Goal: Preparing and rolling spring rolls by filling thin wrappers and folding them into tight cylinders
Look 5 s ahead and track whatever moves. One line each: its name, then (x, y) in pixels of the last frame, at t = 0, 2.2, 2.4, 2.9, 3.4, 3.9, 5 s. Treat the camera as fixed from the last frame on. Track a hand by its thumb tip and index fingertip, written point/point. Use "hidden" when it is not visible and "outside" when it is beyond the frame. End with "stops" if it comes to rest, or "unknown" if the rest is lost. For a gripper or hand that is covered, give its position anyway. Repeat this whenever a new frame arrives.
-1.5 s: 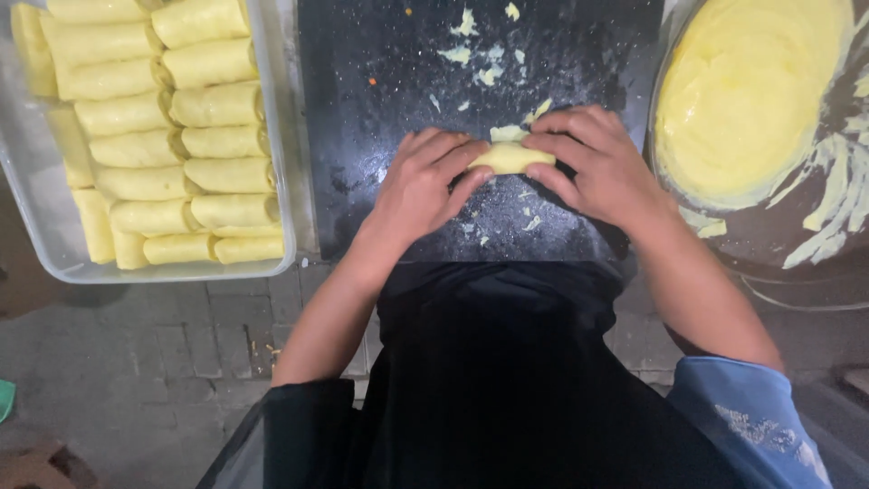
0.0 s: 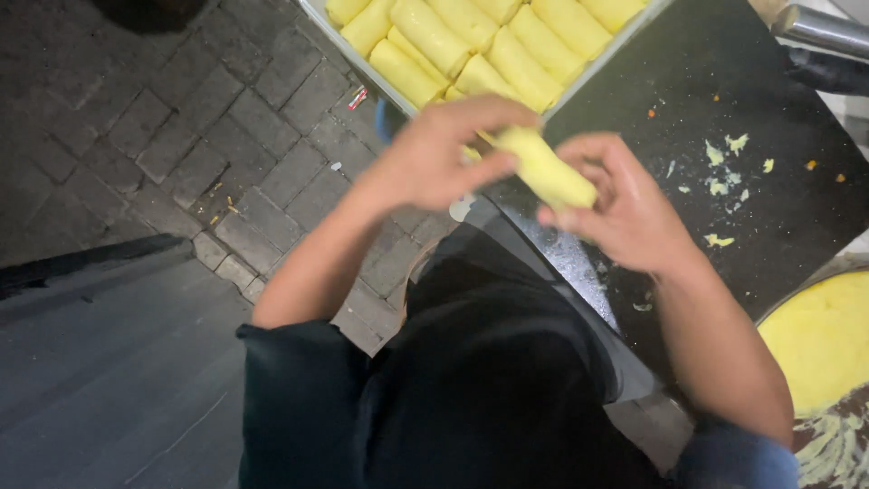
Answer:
yellow spring roll: (546, 170) (459, 118) stops
thin yellow spring roll wrapper: (821, 340) (821, 340) (821, 340) (821, 340) (819, 353) (815, 356) (853, 451)
left hand: (513, 160)/(536, 124) (583, 154)/(570, 122) (728, 277)/(754, 265) (833, 324)/(836, 307) (846, 333)/(863, 320) outside outside
right hand: (553, 215)/(556, 162) outside outside (866, 356)/outside (860, 357)/(867, 361) (834, 356)/(854, 358) outside

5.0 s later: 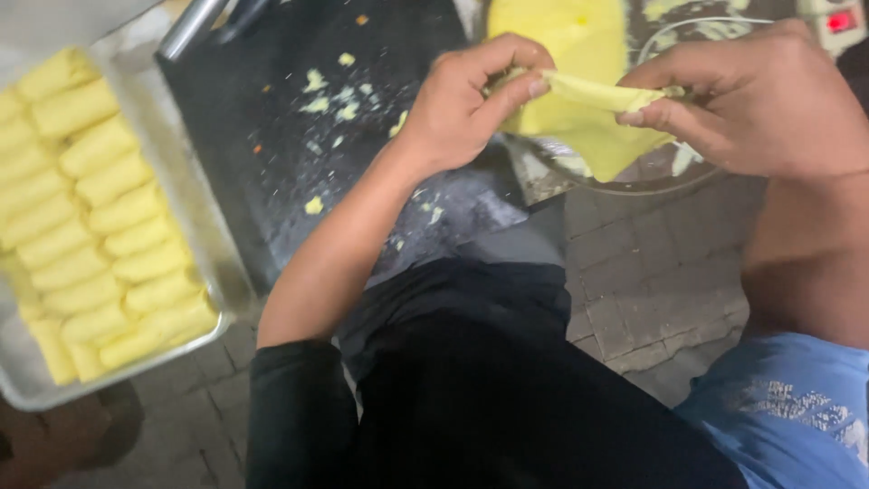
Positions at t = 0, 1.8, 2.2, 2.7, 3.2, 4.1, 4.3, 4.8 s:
thin yellow spring roll wrapper: (591, 120) (359, 144) stops
metal spoon: hidden hidden hidden outside outside (373, 169) (378, 168) (417, 44)
portion of orange vegetable filling: hidden hidden hidden hidden outside (403, 170) (405, 169) (404, 179)
left hand: (541, 80)/(546, 77) (356, 234)/(327, 203) (350, 229)/(322, 203) (348, 232)/(321, 204) (346, 236)/(317, 209) (356, 213)/(359, 187) (361, 198)/(369, 176) (369, 196)/(365, 181)
right hand: (629, 117)/(627, 90) outside outside outside outside (428, 179)/(414, 169) (424, 179)/(411, 172) (449, 57)/(469, 80)

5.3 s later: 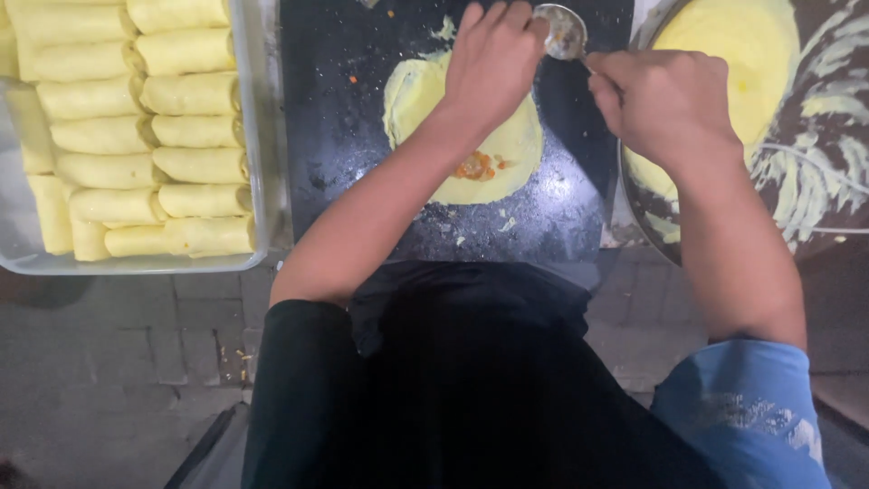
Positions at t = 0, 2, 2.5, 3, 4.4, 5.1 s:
metal spoon: (561, 33) hidden hidden (534, 120) hidden hidden
left hand: (526, 38)/(529, 42) (471, 167)/(475, 129) (466, 167)/(471, 142) (427, 165)/(429, 154) (469, 174)/(466, 151) (462, 180)/(463, 159)

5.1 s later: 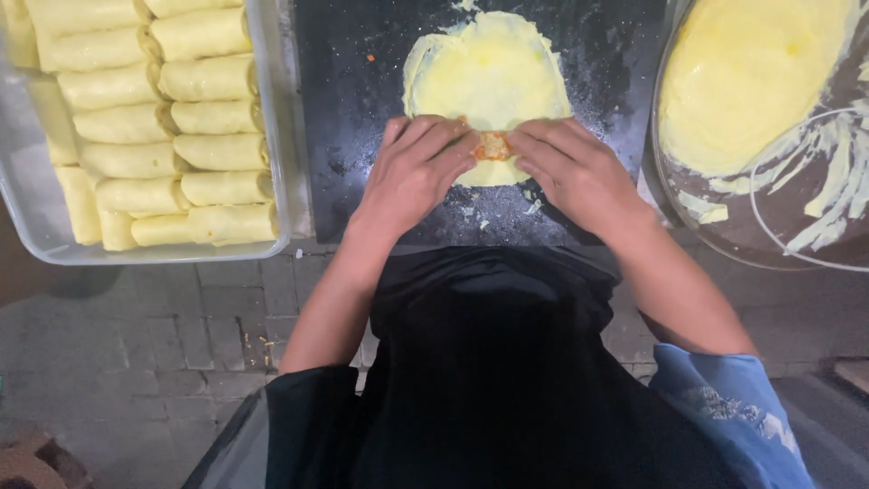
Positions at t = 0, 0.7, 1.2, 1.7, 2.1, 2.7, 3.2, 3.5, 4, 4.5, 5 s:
thin yellow spring roll wrapper: (486, 95) (487, 96) (487, 82) (482, 79) (485, 80) (488, 83) (478, 78) (481, 79) (481, 70) (487, 66) (480, 67)
left hand: (477, 162)/(478, 140) (486, 180)/(479, 171) (487, 144)/(480, 142) (465, 138)/(455, 111) (470, 143)/(463, 116) (437, 149)/(426, 131) (460, 141)/(463, 133) (470, 160)/(479, 149) (467, 119)/(485, 100) (464, 117)/(436, 67) (468, 99)/(463, 70)
right hand: (515, 160)/(510, 140) (510, 165)/(521, 156) (515, 148)/(522, 139) (513, 136)/(512, 99) (513, 142)/(507, 110) (554, 136)/(560, 125) (507, 144)/(499, 135) (503, 152)/(494, 138) (501, 116)/(478, 83) (510, 127)/(529, 64) (500, 86)/(503, 75)

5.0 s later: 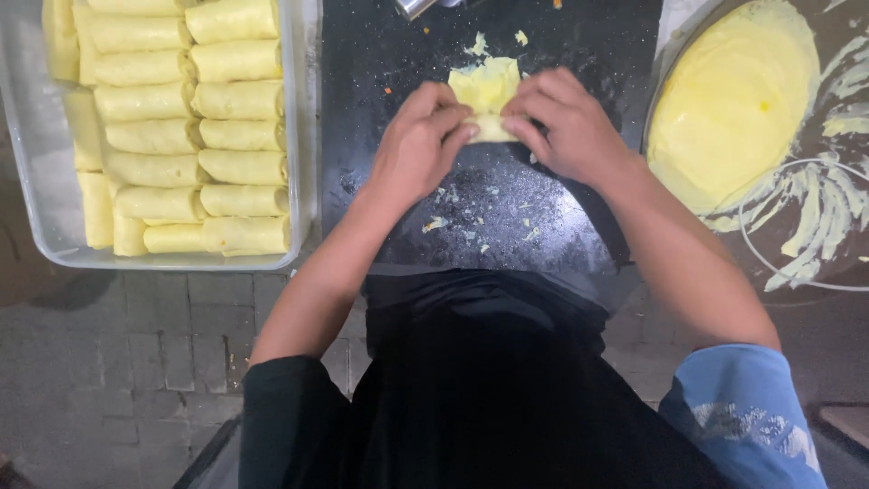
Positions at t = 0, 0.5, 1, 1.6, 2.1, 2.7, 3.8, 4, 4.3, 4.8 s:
thin yellow spring roll wrapper: (486, 105) (487, 91) (489, 86) (487, 62) (480, 66) (489, 151) (25, 243) (72, 252) (146, 249) (153, 239)
left hand: (476, 132)/(473, 106) (474, 103)/(467, 92) (477, 111)/(470, 75) (458, 48)/(452, 40) (470, 84)/(467, 44) (490, 171)/(486, 150) (26, 254)/(23, 229) (87, 270)/(80, 234) (126, 278)/(157, 232) (169, 255)/(162, 229)
right hand: (506, 122)/(508, 113) (500, 129)/(502, 97) (503, 109)/(505, 68) (518, 33)/(512, 26) (482, 88)/(483, 53) (487, 167)/(495, 112) (552, 164)/(553, 152) stops

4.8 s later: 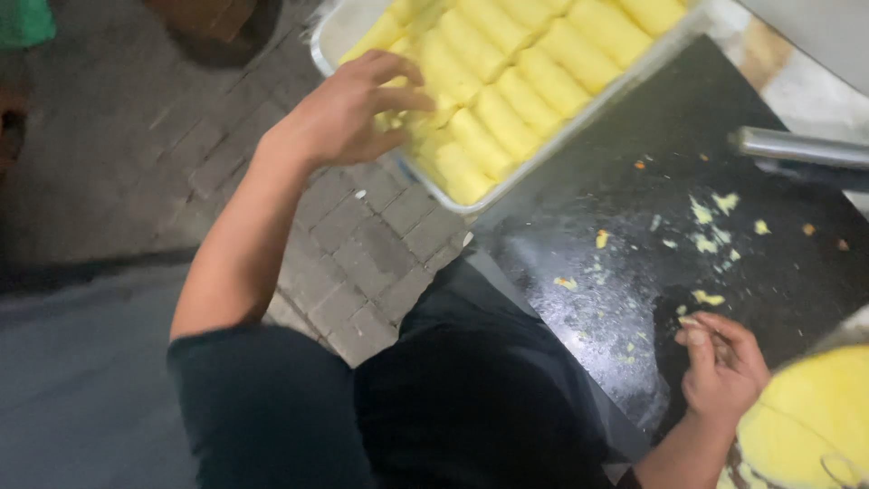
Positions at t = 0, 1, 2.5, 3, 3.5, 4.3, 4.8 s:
thin yellow spring roll wrapper: (812, 418) (812, 418) (823, 421) (802, 431) (860, 483) (647, 281) (647, 281)
left hand: (412, 136)/(429, 116) (738, 407)/(757, 395) outside (860, 429)/(856, 430) outside (668, 236)/(699, 204) (584, 310)/(613, 277)
right hand: (698, 325)/(706, 317) outside outside (841, 474)/outside outside (740, 327)/(773, 306) (717, 339)/(729, 324)

